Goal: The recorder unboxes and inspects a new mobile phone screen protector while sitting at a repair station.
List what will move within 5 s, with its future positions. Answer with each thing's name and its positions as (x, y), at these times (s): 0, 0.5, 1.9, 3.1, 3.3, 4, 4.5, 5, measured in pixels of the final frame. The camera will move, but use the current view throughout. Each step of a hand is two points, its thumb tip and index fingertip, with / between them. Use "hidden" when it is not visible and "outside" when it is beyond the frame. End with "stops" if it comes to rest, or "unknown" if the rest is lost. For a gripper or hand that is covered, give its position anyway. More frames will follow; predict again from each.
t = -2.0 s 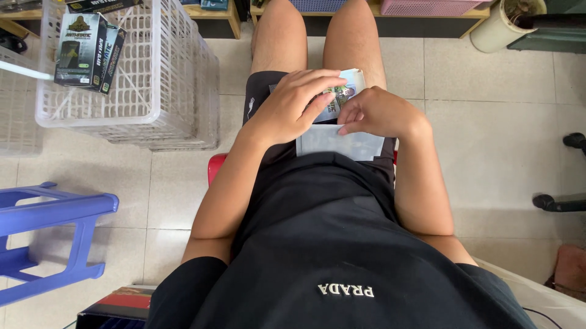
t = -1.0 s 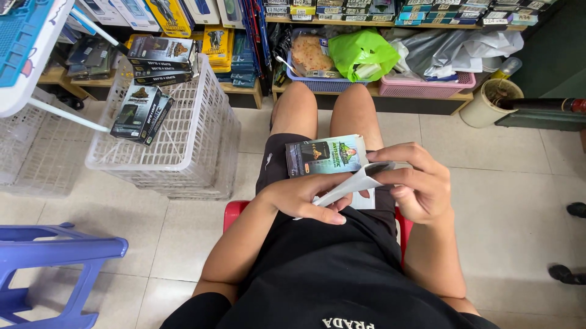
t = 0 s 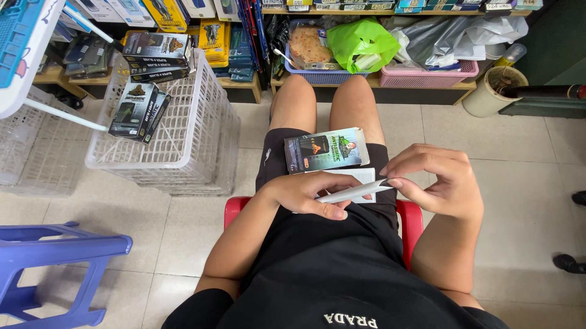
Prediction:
translucent white sleeve: (353, 192) (348, 184) (287, 130) (342, 163) (334, 156) (335, 160) (335, 164) (328, 154)
black screen protector with gold print: (385, 182) (388, 163) (320, 159) (362, 171) (381, 159) (409, 136) (380, 143) hidden
left hand: (345, 220)/(370, 201) (343, 213)/(367, 196) (291, 157)/(323, 147) (345, 174)/(353, 157) (332, 158)/(337, 148) (336, 159)/(333, 146) (336, 162)/(335, 150) (329, 146)/(330, 135)
right hand: (389, 181)/(395, 175) (397, 161)/(403, 151) (330, 237)/(303, 196) (374, 169)/(374, 157) (413, 149)/(416, 143) (448, 129)/(482, 122) (398, 136)/(424, 117) (343, 162)/(339, 132)

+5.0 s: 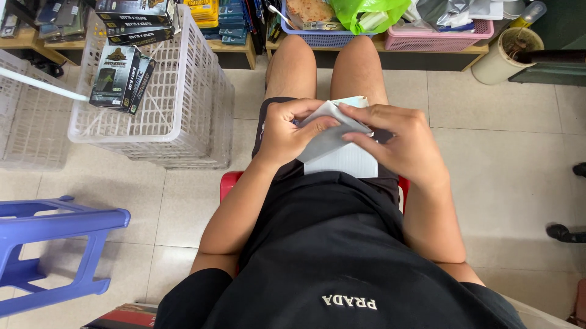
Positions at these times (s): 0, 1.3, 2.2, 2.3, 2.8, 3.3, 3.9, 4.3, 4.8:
printed screen protector box: (348, 103) (330, 104) (330, 110) (328, 110) (329, 113) (334, 114) (331, 117) (317, 128) (329, 124)
translucent white sleeve: (331, 131) (410, 112) (416, 125) (413, 124) (405, 123) (354, 114) hidden hidden hidden
translucent white sleeve: (342, 163) (342, 163) (342, 163) (342, 163) (342, 163) (342, 163) (334, 163) (343, 155) (370, 139)
left hand: (333, 122)/(335, 110) (334, 122)/(334, 67) (336, 126)/(340, 79) (335, 125)/(338, 78) (335, 132)/(347, 83) (340, 147)/(341, 75) (344, 136)/(352, 90) (351, 125)/(368, 130) (363, 179)/(382, 163)
right hand: (348, 141)/(345, 106) (450, 139)/(492, 141) (456, 146)/(498, 147) (453, 146)/(495, 147) (447, 133)/(480, 135) (419, 109)/(428, 88) (344, 166)/(342, 154) (355, 159)/(353, 131) (397, 129)/(408, 118)

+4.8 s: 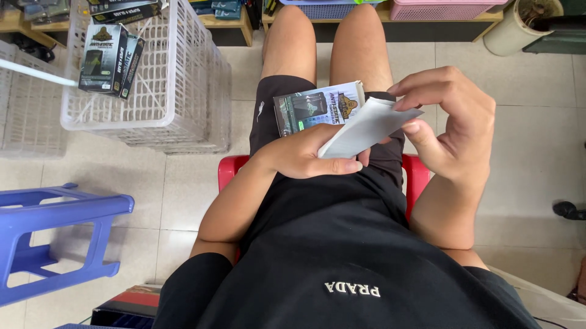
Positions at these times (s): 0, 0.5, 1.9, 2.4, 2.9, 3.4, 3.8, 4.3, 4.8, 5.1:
printed screen protector box: (320, 110) (320, 110) (320, 110) (320, 110) (320, 110) (320, 110) (320, 110) (325, 109) (329, 109) (332, 113)
translucent white sleeve: (364, 129) (366, 139) (277, 72) (295, 89) (359, 115) (325, 102) (337, 104) (337, 110) (427, 62) (422, 68)
plain black screen protector: (382, 97) hidden (314, 97) (326, 117) (377, 135) (470, 88) (452, 84) (360, 85) hidden hidden
left hand: (359, 169)/(379, 151) (358, 171)/(371, 158) (270, 103)/(336, 95) (293, 110)/(339, 103) (352, 138)/(372, 148) (322, 103)/(320, 97) (328, 106)/(324, 91) (337, 106)/(338, 91) (346, 134)/(351, 90) (340, 134)/(349, 79)
right hand: (394, 116)/(407, 103) (403, 127)/(404, 118) (311, 229)/(285, 179) (347, 174)/(304, 124) (403, 111)/(409, 81) (535, 89)/(556, 73) (526, 82)/(571, 61) (384, 101)/(384, 89) (471, 56)/(475, 39) (490, 58)/(495, 57)

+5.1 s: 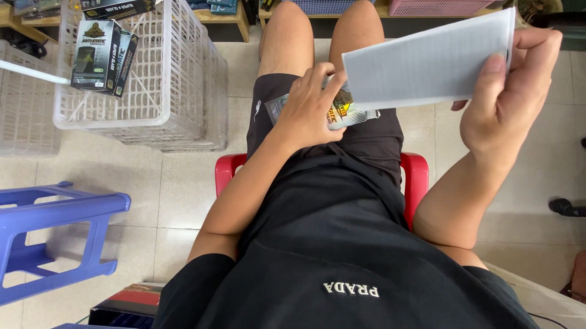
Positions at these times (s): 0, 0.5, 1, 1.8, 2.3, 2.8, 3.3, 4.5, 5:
printed screen protector box: (331, 110) (323, 102) (317, 100) (319, 104) (322, 114) (316, 148) (314, 148) (317, 147) (313, 141)
translucent white sleeve: (426, 64) (431, 100) (420, 96) (398, 98) (341, 104) hidden hidden hidden hidden
left hand: (340, 131)/(349, 74) (334, 121)/(325, 61) (332, 116)/(319, 49) (336, 124)/(329, 49) (347, 152)/(328, 71) (325, 180)/(329, 129) (329, 182)/(321, 139) (328, 182)/(324, 138) (323, 185)/(323, 153)
right hand: (497, 54)/(501, 53) (496, 122)/(533, 103) (471, 121)/(509, 110) (440, 94)/(469, 89) (348, 153)/(353, 127) (342, 177)/(347, 152) (341, 186)/(346, 143) (339, 186)/(339, 147) (333, 180)/(337, 143)

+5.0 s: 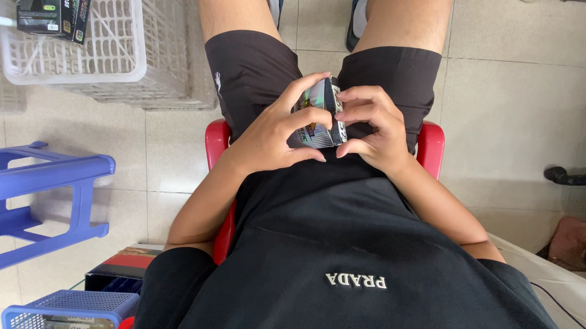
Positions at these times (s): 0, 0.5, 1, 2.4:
left hand: (325, 162)/(327, 125) (320, 161)/(318, 125) (327, 161)/(325, 123) (311, 140)/(313, 94)
right hand: (337, 156)/(343, 113) (328, 148)/(332, 117) (329, 139)/(345, 114) (364, 131)/(369, 92)

